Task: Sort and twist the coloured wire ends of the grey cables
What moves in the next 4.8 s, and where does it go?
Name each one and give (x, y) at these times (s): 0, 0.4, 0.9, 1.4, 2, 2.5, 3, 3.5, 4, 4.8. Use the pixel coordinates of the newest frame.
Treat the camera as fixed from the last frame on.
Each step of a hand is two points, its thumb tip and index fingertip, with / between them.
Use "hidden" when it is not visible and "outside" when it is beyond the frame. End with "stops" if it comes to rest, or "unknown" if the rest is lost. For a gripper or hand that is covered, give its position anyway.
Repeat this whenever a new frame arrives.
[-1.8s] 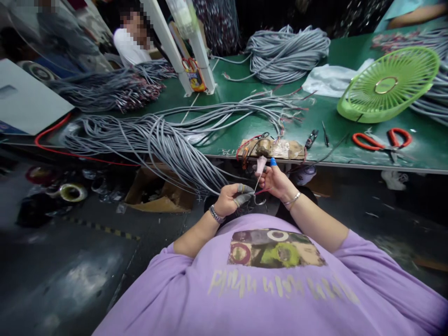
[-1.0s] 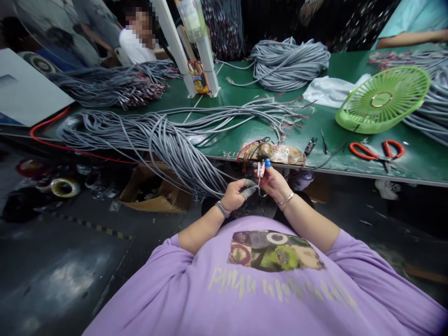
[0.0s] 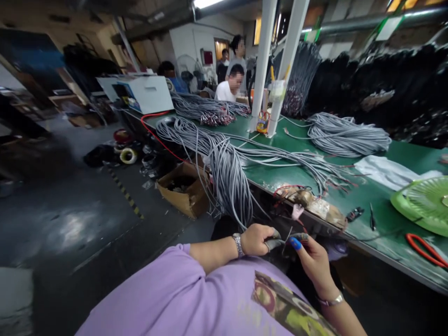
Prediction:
grey cable with coloured wire ends: (283, 243) (283, 250) (287, 228) (289, 230) (290, 217) (287, 217) (287, 220) (288, 219) (287, 225) (287, 233)
left hand: (281, 247)/(280, 243) (283, 250)/(270, 253) (282, 228)/(282, 226) (280, 228)/(286, 230) (283, 215)/(287, 214) (282, 216)/(284, 214) (282, 219)/(283, 217) (283, 219)/(281, 218) (284, 226)/(281, 225) (283, 233)/(282, 230)
right hand: (292, 241)/(291, 244) (293, 250)/(291, 251) (327, 235)/(314, 233) (295, 228)/(295, 238) (303, 208)/(291, 217) (305, 203)/(292, 211) (306, 202)/(296, 209) (304, 201)/(297, 211) unknown

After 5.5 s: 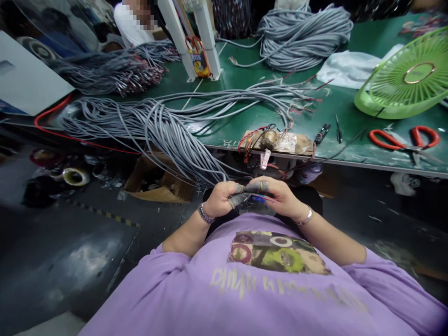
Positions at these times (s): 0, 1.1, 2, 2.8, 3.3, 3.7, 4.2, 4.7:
grey cable with coloured wire ends: (248, 194) (257, 169) (257, 173) (254, 186) (250, 179) (255, 175) (258, 181) (245, 201)
left hand: (248, 199)/(244, 199) (254, 172)/(253, 167) (253, 175)/(252, 172) (251, 190)/(251, 187) (248, 184)/(249, 179) (253, 179)/(253, 175) (254, 185)/(254, 183) (246, 203)/(248, 198)
right hand: (257, 199)/(251, 190) (269, 145)/(265, 160) (268, 145)/(265, 159) (275, 147)/(263, 161) (272, 152)/(264, 166) (272, 147)/(267, 160) (271, 143)/(262, 158) (280, 162)/(274, 170)

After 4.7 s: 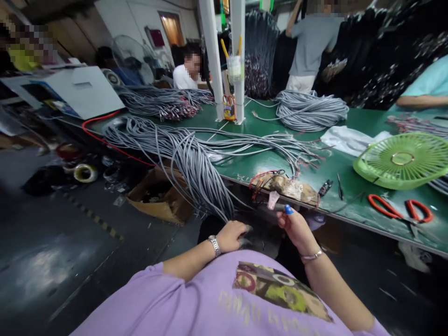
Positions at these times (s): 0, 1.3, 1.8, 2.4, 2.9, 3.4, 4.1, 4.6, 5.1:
grey cable with coloured wire ends: hidden (301, 141) (300, 221) (255, 221) (264, 224) (262, 234) (256, 231) (258, 231) (252, 219)
left hand: (247, 240)/(250, 234) (294, 150)/(288, 146) (300, 233)/(292, 233) (251, 228)/(245, 230) (263, 227)/(262, 222) (259, 236)/(258, 233) (254, 231)/(253, 228) (256, 234)/(253, 231) (252, 221)/(248, 220)
right hand: (287, 206)/(280, 212) (307, 186)/(306, 190) (308, 186)/(306, 190) (288, 226)/(284, 214) (285, 222)/(282, 219) (268, 234)/(267, 226) (277, 218)/(279, 223) (262, 229)/(262, 221) (303, 207)/(302, 204)

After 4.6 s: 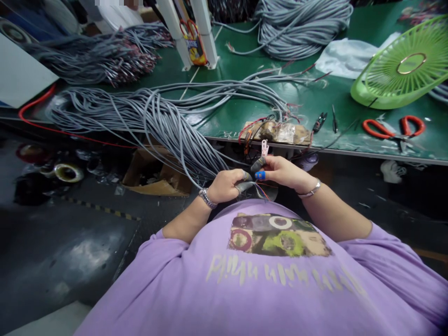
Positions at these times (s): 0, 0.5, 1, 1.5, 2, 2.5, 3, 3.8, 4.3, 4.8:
grey cable with coloured wire ends: (253, 182) (246, 173) (249, 167) (247, 164) (236, 159) (244, 165) (234, 158) (245, 187) (243, 157) (258, 157)
left hand: (252, 185)/(249, 183) (246, 175)/(242, 175) (256, 169)/(246, 167) (248, 167)/(242, 168) (236, 159)/(234, 164) (243, 167)/(239, 171) (234, 161)/(234, 165) (243, 186)/(244, 189) (241, 159)/(243, 159) (259, 158)/(256, 163)
right hand: (256, 178)/(256, 172) (295, 144)/(293, 142) (250, 168)/(254, 161) (251, 165)/(253, 163) (246, 175)/(246, 183) (248, 166)/(248, 164) (258, 185)/(265, 190) (267, 165)/(270, 170) (270, 151)/(268, 160) (269, 137)/(265, 153)

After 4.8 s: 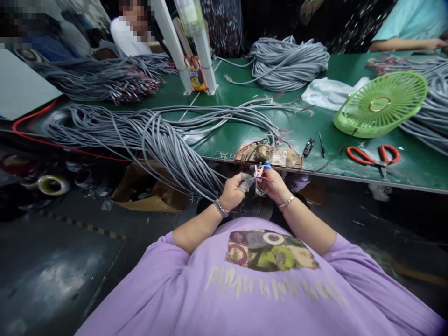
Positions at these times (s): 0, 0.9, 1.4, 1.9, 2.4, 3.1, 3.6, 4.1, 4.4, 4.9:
grey cable with coloured wire ends: (253, 179) (254, 186) (254, 219) (249, 186) (254, 185) (246, 204) (230, 199) (242, 202) (243, 201) (249, 185)
left hand: (254, 180)/(251, 184) (258, 187)/(251, 193) (252, 218)/(249, 217) (251, 187)/(247, 189) (256, 184)/(251, 187) (246, 208)/(244, 208) (228, 203)/(231, 201) (242, 206)/(242, 211) (236, 205)/(241, 212) (249, 191)/(249, 189)
right hand: (263, 160)/(259, 174) (269, 157)/(259, 172) (270, 163)/(260, 176) (262, 159)/(255, 172) (263, 157)/(256, 169) (264, 168)/(257, 177) (259, 218)/(236, 194) (246, 208)/(248, 210) (267, 198)/(264, 198) (265, 164)/(260, 177)

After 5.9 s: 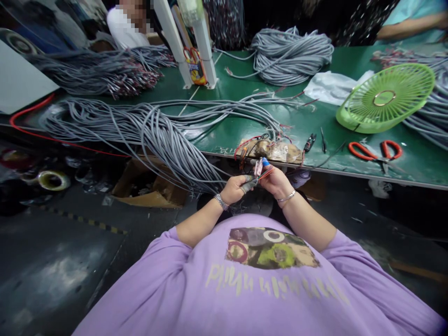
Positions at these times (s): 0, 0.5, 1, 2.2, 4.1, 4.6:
grey cable with coloured wire ends: (254, 181) (251, 195) (246, 190) (253, 181) (242, 194) (249, 190)
left hand: (256, 184)/(255, 187) (251, 201)/(251, 204) (245, 195)/(247, 195) (253, 185)/(253, 184) unknown
right hand: (259, 158)/(259, 166) (271, 160)/(259, 172) (260, 170)/(259, 181) (263, 157)/(256, 167) (248, 184)/(252, 190) (254, 182)/(257, 186)

